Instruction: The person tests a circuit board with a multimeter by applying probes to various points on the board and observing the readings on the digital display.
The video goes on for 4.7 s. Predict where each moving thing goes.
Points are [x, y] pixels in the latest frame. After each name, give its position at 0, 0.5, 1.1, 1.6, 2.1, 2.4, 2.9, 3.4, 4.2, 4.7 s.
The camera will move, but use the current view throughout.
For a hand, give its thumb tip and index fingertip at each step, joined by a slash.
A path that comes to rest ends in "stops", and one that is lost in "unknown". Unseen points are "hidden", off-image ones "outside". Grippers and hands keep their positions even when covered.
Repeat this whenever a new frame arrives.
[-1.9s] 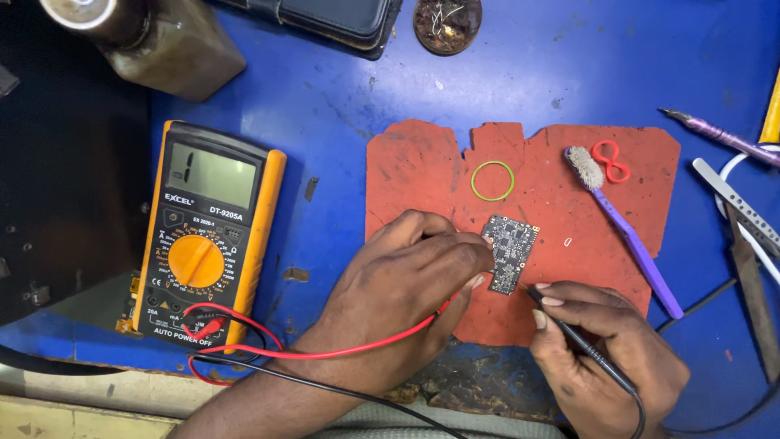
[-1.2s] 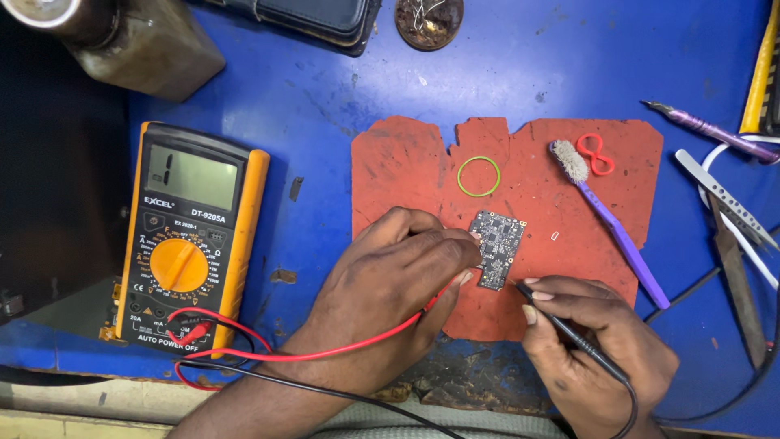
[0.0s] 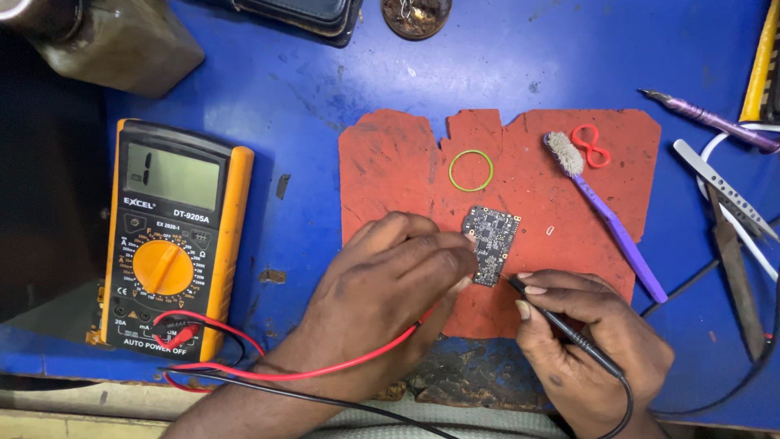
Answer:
red multimeter probe: [430, 312] [454, 304] stops
left hand: [454, 287]/[469, 263] [463, 318]/[485, 283] [468, 316]/[484, 283] [468, 317]/[486, 282] [463, 316]/[484, 282] stops

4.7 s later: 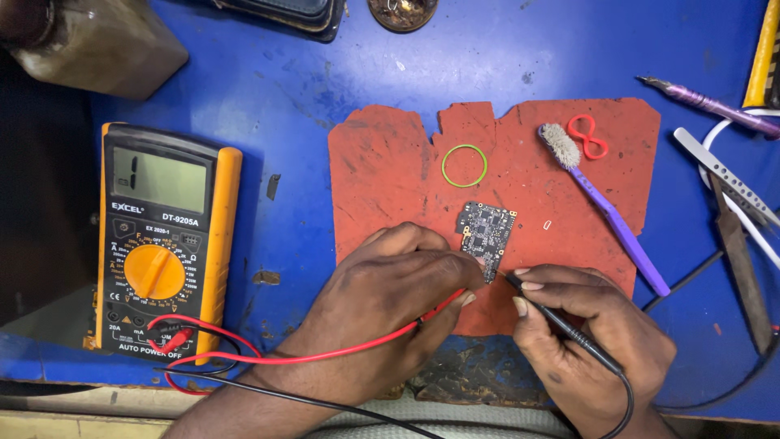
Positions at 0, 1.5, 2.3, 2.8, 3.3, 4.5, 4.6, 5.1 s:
red multimeter probe: [447, 302] [444, 304] [443, 304] [443, 304] [429, 290] [430, 282] stops
left hand: [456, 310]/[476, 277] [457, 311]/[477, 276] [457, 309]/[476, 277] [461, 309]/[477, 274] [451, 285]/[459, 266] stops

